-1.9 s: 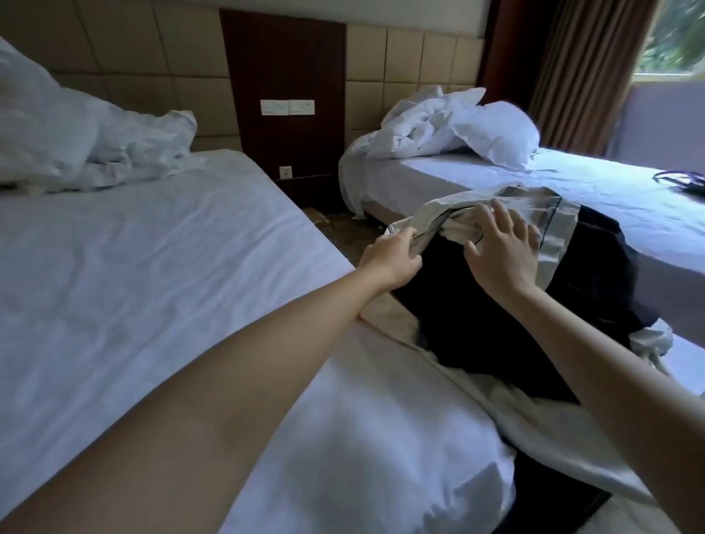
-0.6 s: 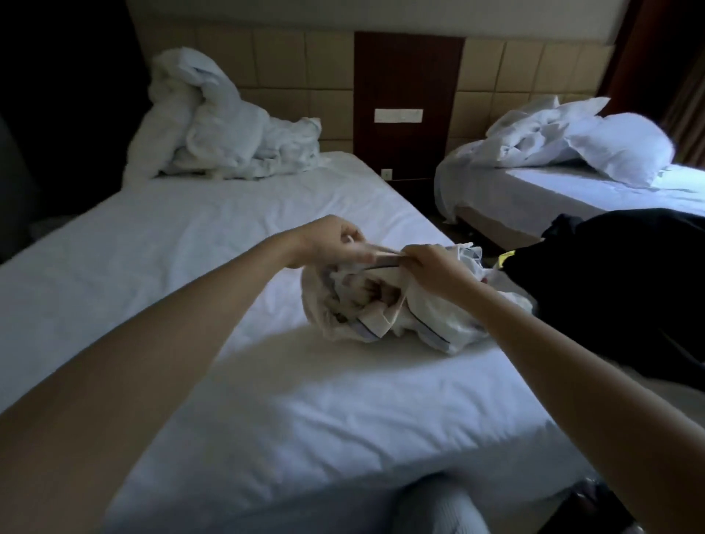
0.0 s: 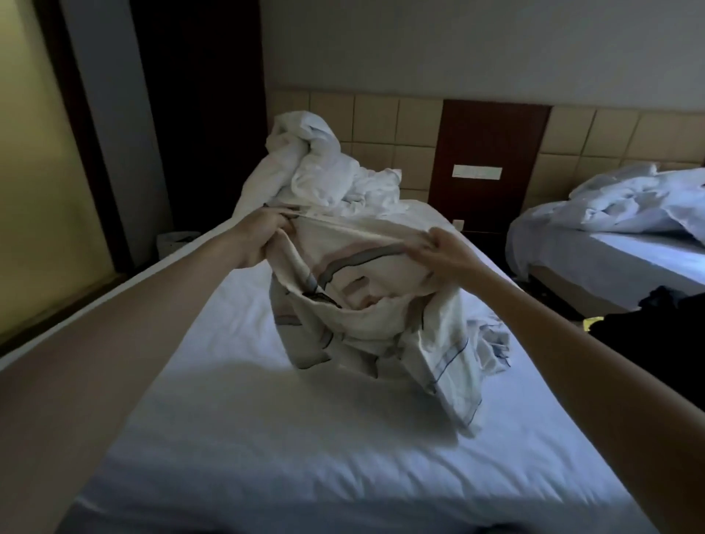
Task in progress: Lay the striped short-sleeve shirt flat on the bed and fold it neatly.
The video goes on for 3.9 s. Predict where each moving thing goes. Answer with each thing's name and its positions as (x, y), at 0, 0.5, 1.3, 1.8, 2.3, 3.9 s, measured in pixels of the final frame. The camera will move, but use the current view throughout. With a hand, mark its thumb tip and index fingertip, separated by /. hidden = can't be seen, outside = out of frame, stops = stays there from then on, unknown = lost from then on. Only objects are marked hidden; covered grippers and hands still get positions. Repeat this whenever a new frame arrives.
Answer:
white striped short-sleeve shirt: (374, 308) (373, 341) (395, 333) (421, 325) (425, 331) (396, 213)
left hand: (291, 232)/(307, 224) (294, 271)/(298, 281) (317, 256)/(334, 262) (357, 238)/(351, 235) (342, 264)/(353, 264) (338, 156)/(332, 148)
right hand: (405, 241)/(423, 254) (450, 285)/(449, 278) (484, 266)/(482, 264) (490, 303)/(479, 274) (512, 278)/(498, 277) (470, 183)/(470, 171)

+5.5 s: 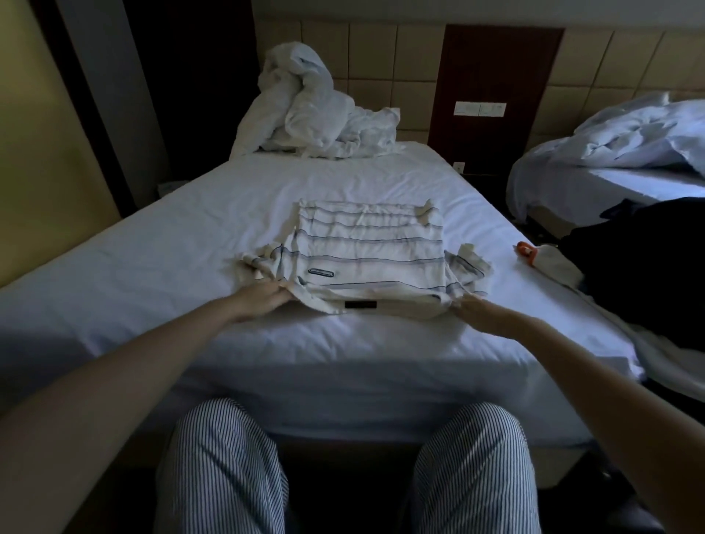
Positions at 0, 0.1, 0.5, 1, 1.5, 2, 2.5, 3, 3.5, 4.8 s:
white striped short-sleeve shirt: (369, 255) (368, 259) (366, 252) (365, 263) (360, 261) (350, 260) (358, 262) (346, 257) (346, 257) (336, 251)
left hand: (295, 300)/(290, 286) (302, 319)/(303, 291) (302, 266)/(292, 290) (302, 312)/(303, 307) (262, 269)/(247, 269) (205, 260)/(203, 267) (250, 254)/(234, 262) (247, 232)/(245, 235) (233, 266)/(228, 265) (215, 268)/(199, 271)

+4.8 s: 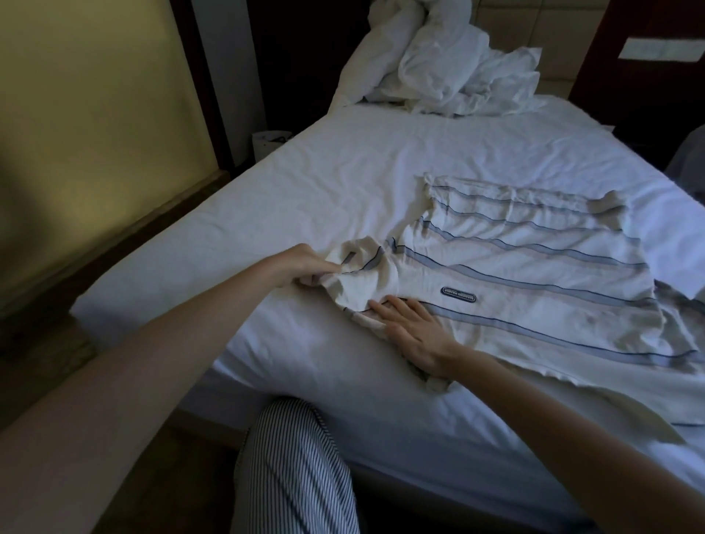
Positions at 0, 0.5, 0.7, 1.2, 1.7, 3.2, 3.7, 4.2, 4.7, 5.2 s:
white striped short-sleeve shirt: (520, 277) (537, 289) (543, 290) (543, 291) (575, 301) (544, 283) (558, 277) (564, 285) (560, 287) (551, 289)
left hand: (340, 268)/(323, 273) (430, 219)/(430, 227) (488, 238)/(502, 241) (494, 325)/(499, 298) (480, 349)/(494, 334) outside outside (698, 267)/outside (608, 272)/(606, 253) (587, 341)/(591, 321)
right hand: (386, 317)/(368, 297) (460, 303)/(450, 278) (554, 295)/(550, 271) (531, 336)/(527, 319) (647, 408)/(609, 387) outside outside outside (675, 352)/(663, 317) (656, 390)/(644, 349)

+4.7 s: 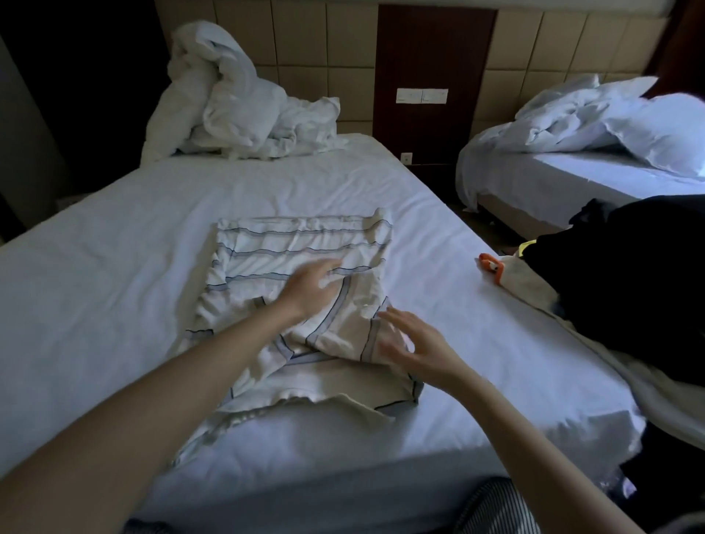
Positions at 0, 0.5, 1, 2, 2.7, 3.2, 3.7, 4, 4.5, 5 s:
white striped short-sleeve shirt: (300, 306) (291, 310) (280, 337) (262, 407) (297, 302) (316, 296) (306, 287) (300, 279) (291, 294) (297, 337)
left hand: (339, 282)/(341, 265) (326, 349)/(337, 328) (171, 490)/(213, 395) (117, 441)/(143, 431) (209, 223)/(193, 248) (250, 232)/(241, 246) (226, 257)/(213, 253) (198, 303)/(192, 311) (169, 311)/(172, 320) (169, 385)/(160, 384)
right hand: (378, 338)/(374, 310) (379, 374)/(370, 340) (379, 427)/(370, 368) (442, 370)/(452, 413) (369, 221)/(369, 239) (355, 225)/(361, 237) (367, 242)/(375, 246) (382, 286)/(388, 296) (405, 300)/(405, 307) (413, 351)/(415, 351)

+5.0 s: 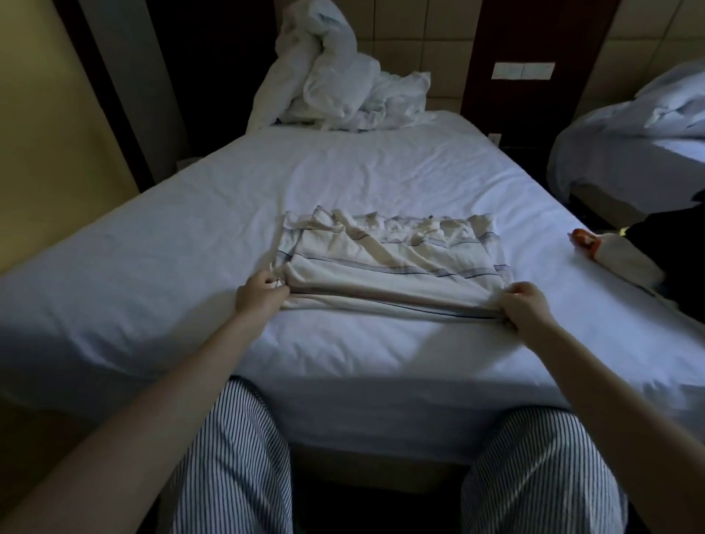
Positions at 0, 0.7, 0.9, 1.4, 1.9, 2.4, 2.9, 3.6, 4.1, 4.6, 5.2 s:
white striped short-sleeve shirt: (392, 270) (392, 277) (393, 283) (399, 292) (394, 286) (395, 278) (401, 283) (392, 218) (386, 205) (377, 223) (374, 268)
left hand: (289, 290)/(281, 291) (347, 248)/(343, 236) (332, 227)/(334, 212) (307, 216)/(310, 221) (394, 245)/(401, 226) (403, 236)/(387, 219) (401, 262)/(376, 257) (355, 137)/(356, 145) (313, 134)/(311, 136) (301, 251)/(293, 237) (302, 282)/(297, 283)
right hand: (497, 299)/(499, 299) (434, 251)/(427, 240) (443, 228)/(439, 220) (459, 218)/(454, 219) (392, 251)/(392, 233) (375, 287)/(370, 277) (391, 300)/(429, 309) (463, 165)/(455, 170) (468, 136)/(467, 147) (445, 246)/(453, 259) (458, 296)/(467, 295)

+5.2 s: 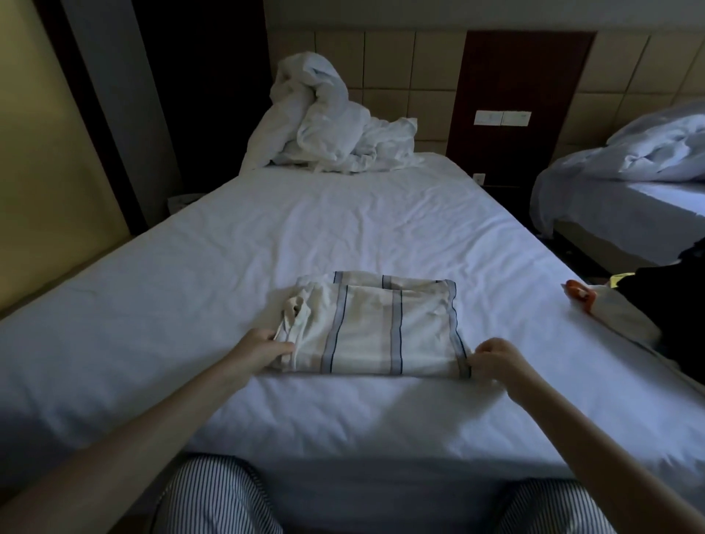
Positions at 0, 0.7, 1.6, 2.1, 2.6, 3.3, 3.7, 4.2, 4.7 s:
white striped short-sleeve shirt: (372, 328) (374, 331) (371, 327) (354, 315) (348, 345) (305, 329) (143, 275) (127, 290) (118, 297)
left hand: (299, 346)/(293, 346) (372, 295)/(371, 281) (327, 313)/(311, 290) (315, 263)/(326, 246) (305, 323)/(251, 315) (251, 304)/(248, 268) (108, 249)/(83, 228) (87, 321)/(59, 312) (44, 348)/(37, 335)
right hand: (461, 359)/(469, 358) (389, 299)/(386, 285) (387, 366)/(400, 322) (347, 350)/(348, 351) (345, 317)/(363, 298) (309, 282)/(314, 294) (176, 249)/(205, 238) (135, 297)/(156, 281) (130, 326)/(135, 333)

